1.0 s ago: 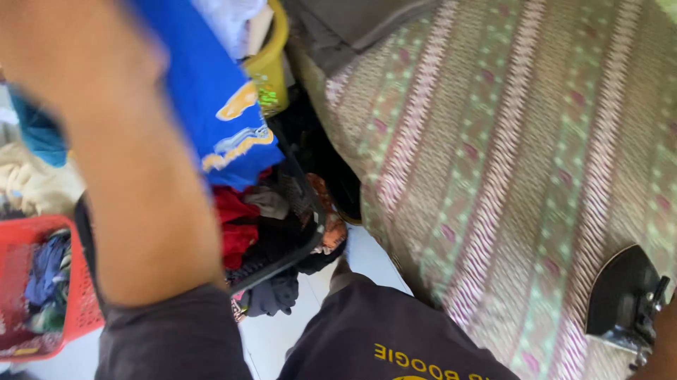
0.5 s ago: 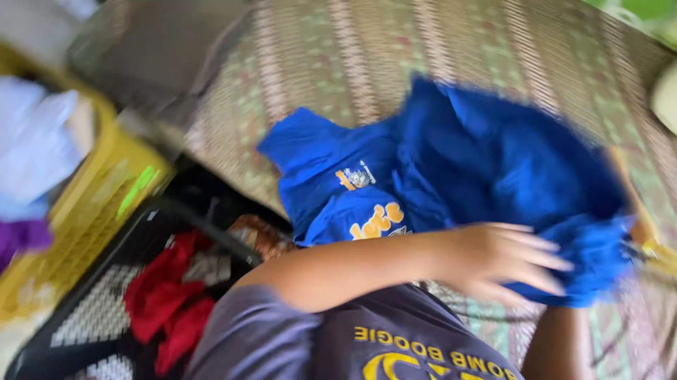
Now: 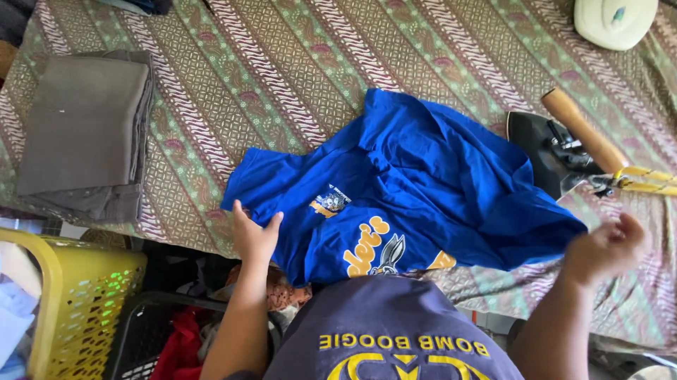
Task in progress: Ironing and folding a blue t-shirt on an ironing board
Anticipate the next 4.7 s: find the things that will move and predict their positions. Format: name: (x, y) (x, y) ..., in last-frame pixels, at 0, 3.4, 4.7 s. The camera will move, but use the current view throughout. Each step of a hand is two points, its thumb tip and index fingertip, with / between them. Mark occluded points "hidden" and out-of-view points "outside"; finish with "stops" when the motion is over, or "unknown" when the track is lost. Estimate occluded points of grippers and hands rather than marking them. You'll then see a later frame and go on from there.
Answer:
blue t-shirt: (402, 190) (371, 95) (391, 132)
right hand: (608, 213)/(608, 205) outside/(668, 202) (504, 274)/(510, 274)

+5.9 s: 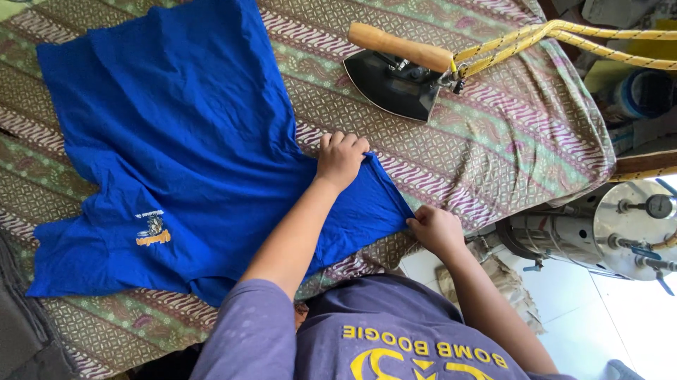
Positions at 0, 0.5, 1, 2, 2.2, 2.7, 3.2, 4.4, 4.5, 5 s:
blue t-shirt: (185, 148) (193, 145) (183, 157) (190, 154) (185, 154) (182, 161) (177, 161) (184, 170) stops
left hand: (363, 153)/(362, 150) (342, 272)/(331, 250) (314, 284)/(306, 272) (335, 273)/(337, 261) (314, 212)/(309, 212) (310, 170)/(307, 173) (363, 215)/(362, 184) (350, 165)/(348, 156) (349, 174)/(349, 159) (339, 242)/(328, 219)
right hand: (409, 223)/(418, 222) (413, 221)/(423, 217) (490, 216)/(491, 222) (350, 229)/(347, 196) (365, 218)/(366, 193) (362, 171)/(369, 166) (388, 162)/(387, 147) (366, 237)/(351, 190) (373, 215)/(368, 184) (364, 71)/(376, 46)

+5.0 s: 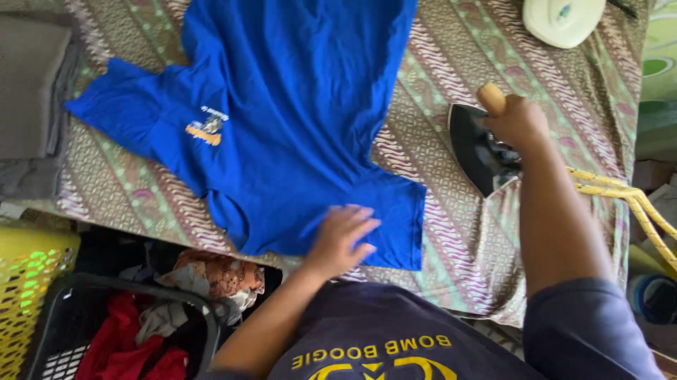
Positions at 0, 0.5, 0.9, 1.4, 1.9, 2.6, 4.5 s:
blue t-shirt: (291, 100) (296, 106) (292, 104) (287, 114) (279, 124) (282, 114) (368, 205)
black iron with wooden handle: (495, 146) (375, 235) (397, 197) (378, 236) (296, 252) (403, 210) (507, 179)
left hand: (371, 250)/(375, 225) (272, 251)/(262, 245) (276, 245)/(263, 236) (242, 247)/(247, 218) (223, 245)/(237, 226) (248, 240)/(236, 242) outside
right hand: (479, 127)/(501, 115) (381, 232)/(386, 206) (410, 179)/(417, 164) (390, 237)/(389, 217) (305, 250)/(304, 238) (413, 193)/(421, 181) outside

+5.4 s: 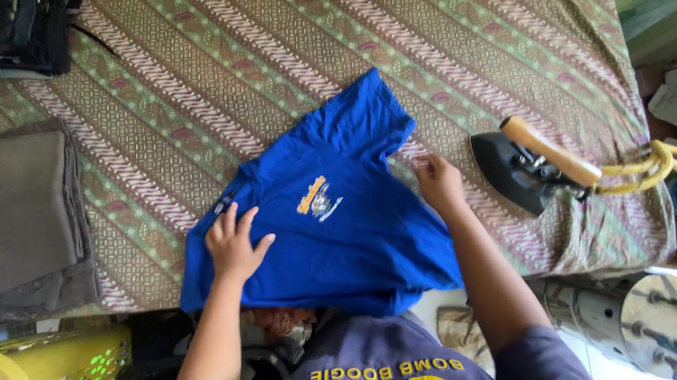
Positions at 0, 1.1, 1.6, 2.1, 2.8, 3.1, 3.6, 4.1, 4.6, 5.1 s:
blue t-shirt: (344, 237) (334, 246) (345, 233) (342, 227) (324, 248) (320, 245) (325, 247) (321, 250) (322, 242) (318, 250)
black iron with wooden handle: (529, 169) (529, 169) (529, 169) (529, 169) (379, 164) (355, 157) (353, 126) (369, 149) (261, 165) (408, 139)
left hand: (267, 236)/(253, 212) (410, 220)/(396, 213) (365, 88)/(357, 78) (373, 95)/(363, 98) (246, 198)/(237, 201) (255, 185)/(254, 193) (257, 200)/(250, 187) (262, 208)/(239, 188) (251, 223)/(220, 201) (242, 216)/(216, 203)
right hand: (417, 171)/(421, 164) (407, 144)/(408, 138) (405, 155)/(399, 145) (439, 156)/(437, 141) (371, 154)/(372, 137) (351, 151)/(349, 136) (345, 101)/(350, 87) (368, 146)/(361, 138) (238, 169)/(239, 161) (394, 121)/(401, 107)

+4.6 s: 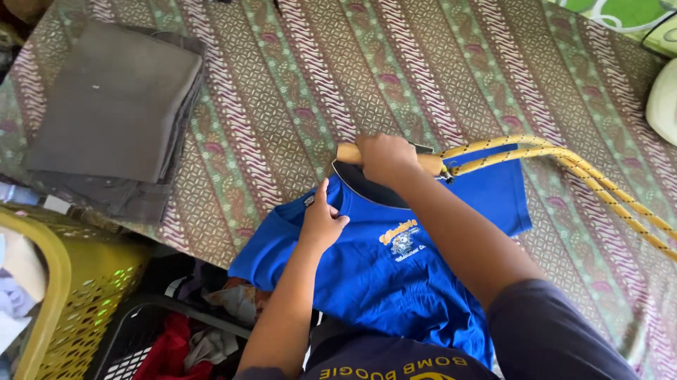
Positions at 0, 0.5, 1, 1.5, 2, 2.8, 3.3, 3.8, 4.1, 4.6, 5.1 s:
blue t-shirt: (391, 269) (380, 273) (373, 261) (386, 249) (455, 256) (407, 258) (438, 164) (475, 51) (450, 133) (433, 178) (429, 188)
black iron with wooden handle: (386, 172) (527, 221) (652, 277) stops
left hand: (345, 219)/(325, 182) (338, 207)/(321, 182) (401, 163)/(400, 142) (424, 138)/(421, 129) (268, 87)/(263, 102) (242, 164)/(240, 162) unknown
right hand: (369, 166)/(371, 158) (540, 203)/(550, 192) (588, 326)/(598, 316) (462, 373)/(461, 361) (649, 320)/outside (577, 228)/(576, 231) unknown

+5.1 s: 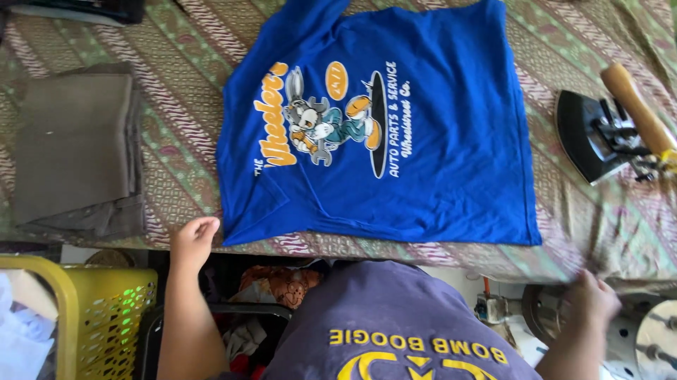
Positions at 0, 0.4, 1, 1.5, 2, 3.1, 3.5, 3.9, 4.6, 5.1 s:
blue t-shirt: (376, 132) (377, 145) (392, 144) (378, 135) (382, 128) (378, 106) (382, 136) (383, 144) (387, 138) (399, 117)
black iron with wooden handle: (605, 132) (605, 132) (605, 132) (605, 132) (605, 132) (605, 132) (625, 133) (502, 85) (458, 26) (364, 6)
left hand: (216, 223)/(217, 222) (229, 182)/(223, 186) (251, 71)/(246, 75) (258, 2)/(251, 15) outside (368, 9)/outside outside outside outside (259, 38)/(250, 43)
right hand: (579, 272)/(576, 279) (525, 247)/(546, 259) (544, 223)/(549, 225) (537, 18)/(533, 43) outside (526, 104)/(532, 82) (624, 111)/(647, 109) (499, 85)/(497, 67) (455, 31)/(445, 11) outside

